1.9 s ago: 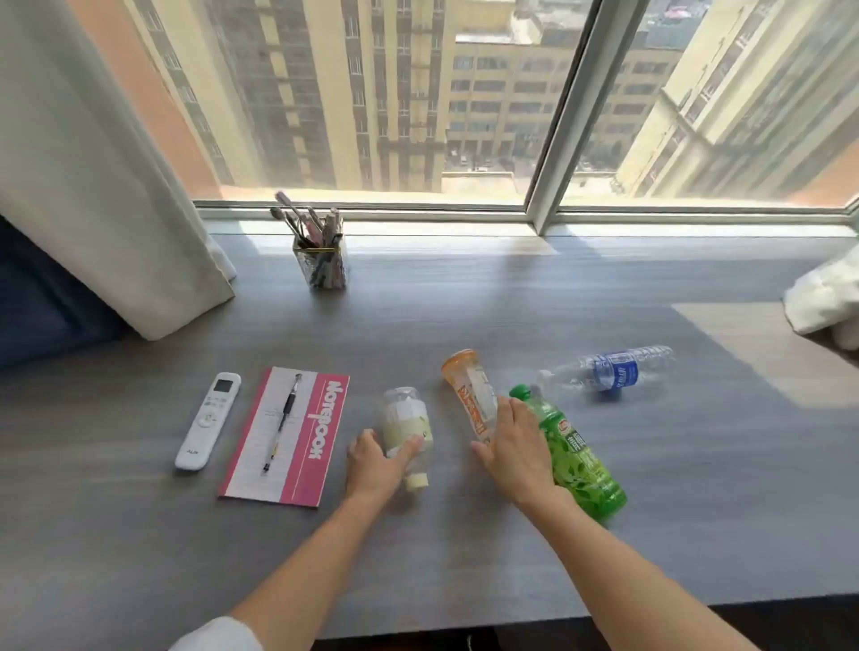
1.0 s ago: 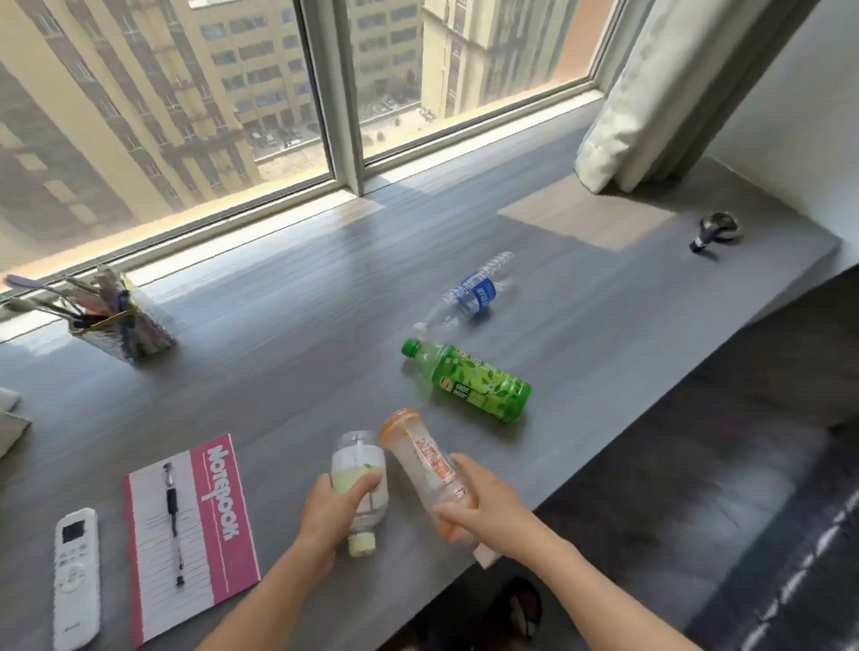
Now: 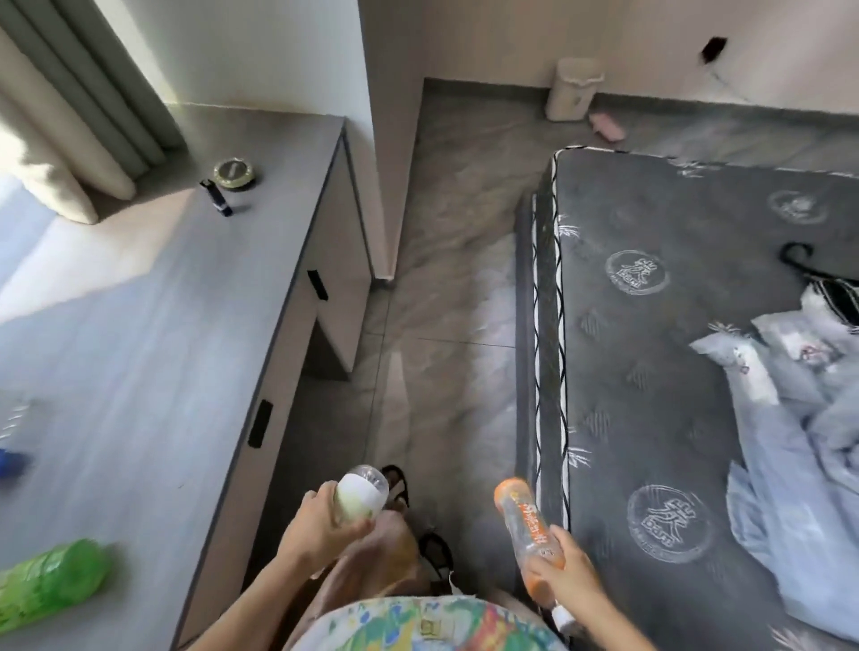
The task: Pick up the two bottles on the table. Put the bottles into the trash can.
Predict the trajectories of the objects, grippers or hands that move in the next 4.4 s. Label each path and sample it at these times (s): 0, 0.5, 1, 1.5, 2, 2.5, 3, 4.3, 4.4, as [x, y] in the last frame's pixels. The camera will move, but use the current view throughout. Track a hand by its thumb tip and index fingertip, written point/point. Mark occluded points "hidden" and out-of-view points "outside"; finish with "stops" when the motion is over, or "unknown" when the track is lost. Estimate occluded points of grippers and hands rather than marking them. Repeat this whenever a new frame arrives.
small clear bottle with pale green label: [356, 499] [359, 364] [445, 218] [451, 159] [453, 89] [516, 20] [520, 7] [568, 69] [566, 78]
orange-label bottle: [529, 537] [498, 346] [551, 274] [550, 153] [548, 75] [575, 67] [592, 9] [587, 60] [585, 67]
left hand: [375, 520]/[345, 493] [375, 369]/[347, 364] [455, 222]/[431, 215] [463, 158]/[437, 158] [464, 87]/[444, 91] [525, 16]/[510, 21] outside/[513, 14] [575, 59]/[564, 72] [574, 67]/[562, 79]
right hand: [523, 567]/[544, 530] [496, 359]/[514, 339] [547, 276]/[558, 279] [552, 152]/[556, 159] [546, 72]/[552, 79] [571, 59]/[579, 69] outside/[598, 9] [590, 48]/[589, 57] [588, 55]/[586, 63]

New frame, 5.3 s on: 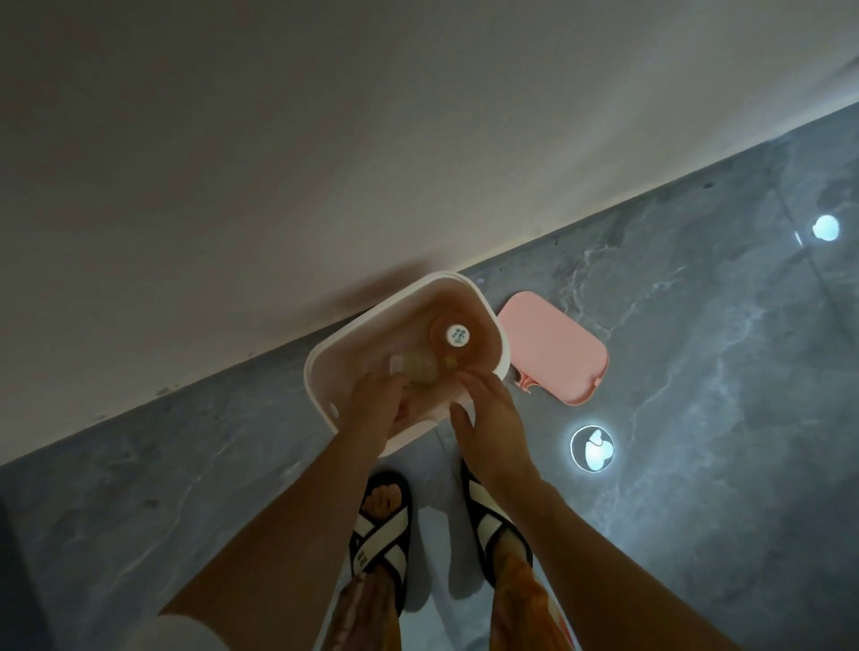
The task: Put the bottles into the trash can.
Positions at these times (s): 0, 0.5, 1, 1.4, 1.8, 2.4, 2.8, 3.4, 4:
left hand: [405, 377]/[408, 382] [354, 626]/outside unknown
right hand: [455, 401]/[453, 371] [557, 604]/[539, 560] unknown

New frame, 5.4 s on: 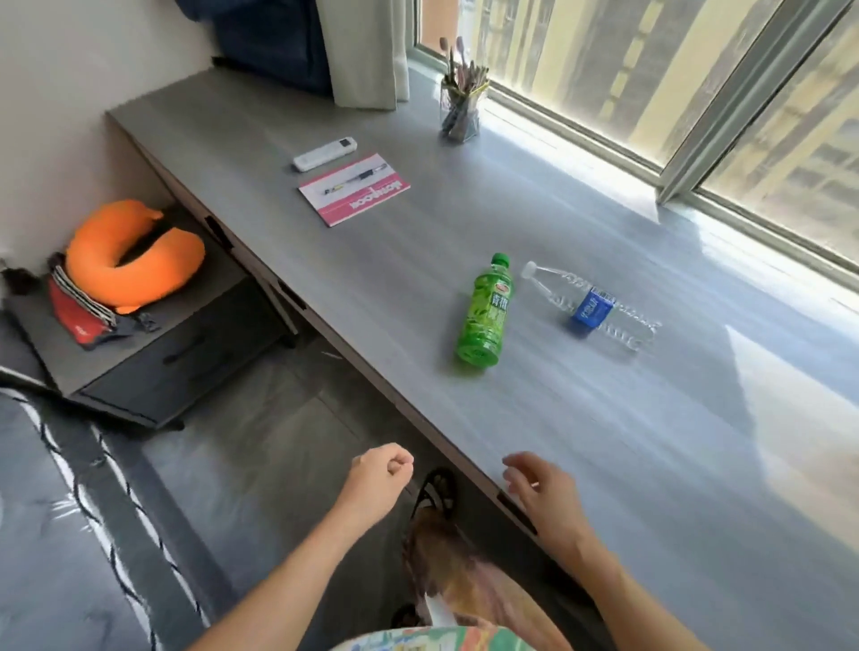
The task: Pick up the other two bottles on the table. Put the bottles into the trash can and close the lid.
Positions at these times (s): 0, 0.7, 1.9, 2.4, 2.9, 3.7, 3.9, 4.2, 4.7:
green plastic bottle: [486, 313] [486, 313] [473, 382] [472, 595] outside outside outside outside outside
clear water bottle with blue label: [591, 307] [583, 317] [510, 509] outside outside outside outside outside hidden
left hand: [406, 466]/[415, 467] [480, 309]/[454, 298] [466, 399]/[496, 367] [453, 620]/[526, 593] outside outside outside outside outside
right hand: [511, 471]/[502, 467] [585, 341]/[612, 308] [490, 489]/[515, 509] outside outside outside outside outside unknown

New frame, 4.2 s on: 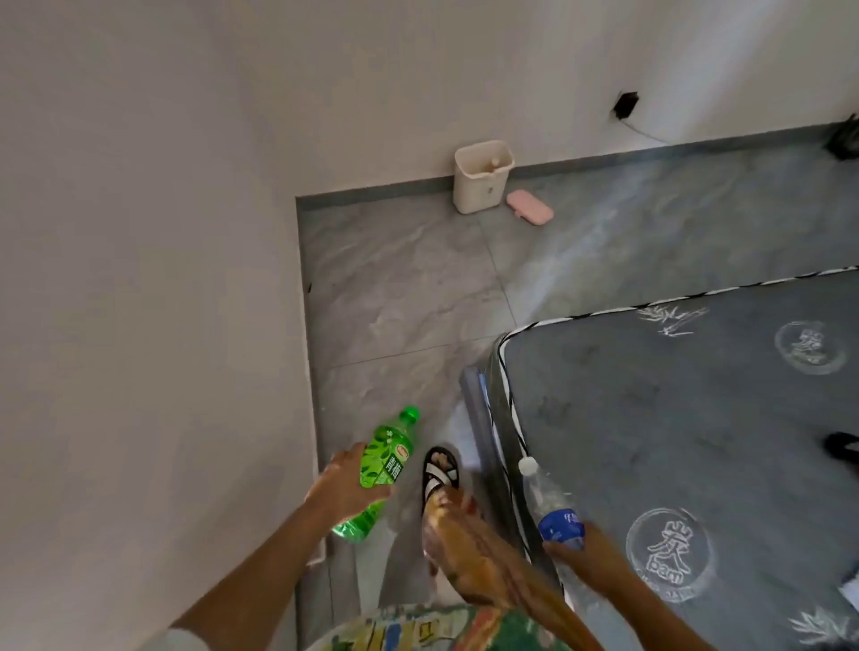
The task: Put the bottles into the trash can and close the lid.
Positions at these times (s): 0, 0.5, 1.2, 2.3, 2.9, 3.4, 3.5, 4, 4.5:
green plastic bottle: [378, 471] [337, 363] [394, 179] [466, 132] [465, 160] [464, 172] [464, 173] [468, 180] [461, 178]
clear water bottle with blue label: [560, 526] [488, 324] [510, 226] [515, 141] [486, 166] [477, 165] stops
left hand: [392, 489]/[366, 443] [356, 360]/[331, 359] [403, 169]/[394, 172] [474, 112]/[472, 125] [475, 144]/[463, 150] [472, 153]/[459, 161] [473, 154]/[459, 163] [470, 154]/[460, 169] [476, 161]/[467, 159]
right hand: [549, 554]/[561, 554] [474, 316]/[495, 318] [490, 203]/[513, 218] [513, 114]/[523, 128] [484, 142]/[487, 155] [508, 153]/[511, 155] [505, 160]/[512, 157] [502, 170]/[512, 157] [503, 171]/[512, 158]

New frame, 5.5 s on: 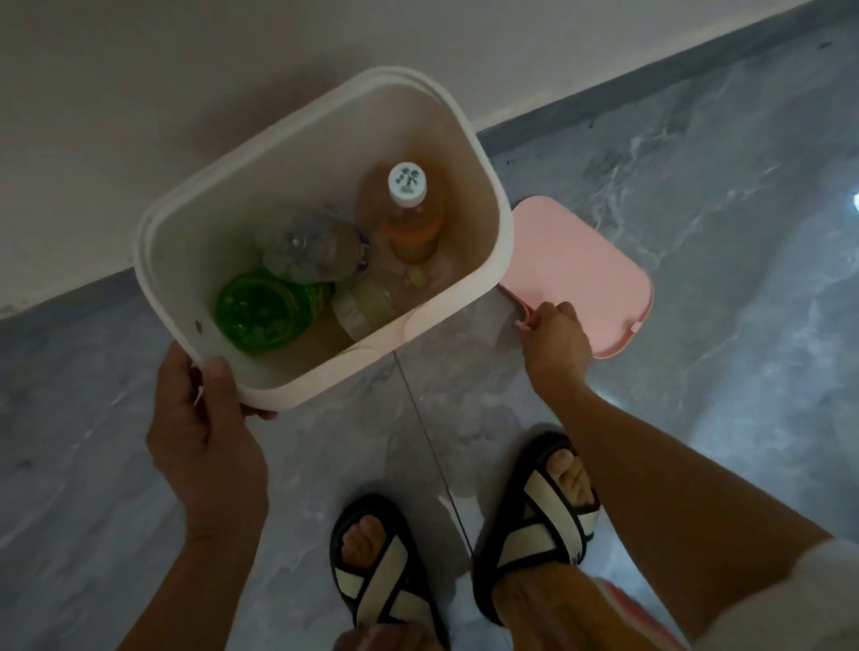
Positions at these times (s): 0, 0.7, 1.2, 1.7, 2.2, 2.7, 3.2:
pink trash can lid: [577, 274] [607, 327] [593, 56] [395, 280] [332, 249] [332, 239] [330, 241]
left hand: [207, 361]/[215, 327] [219, 354]/[216, 329] [234, 367]/[217, 336] [237, 373]/[220, 337] [208, 359]/[227, 334] stops
right hand: [534, 321]/[538, 322] [663, 351]/[655, 349] outside/[847, 165] [507, 364]/[507, 359] [396, 372]/[404, 366] [388, 357]/[399, 361] [380, 357]/[396, 372]

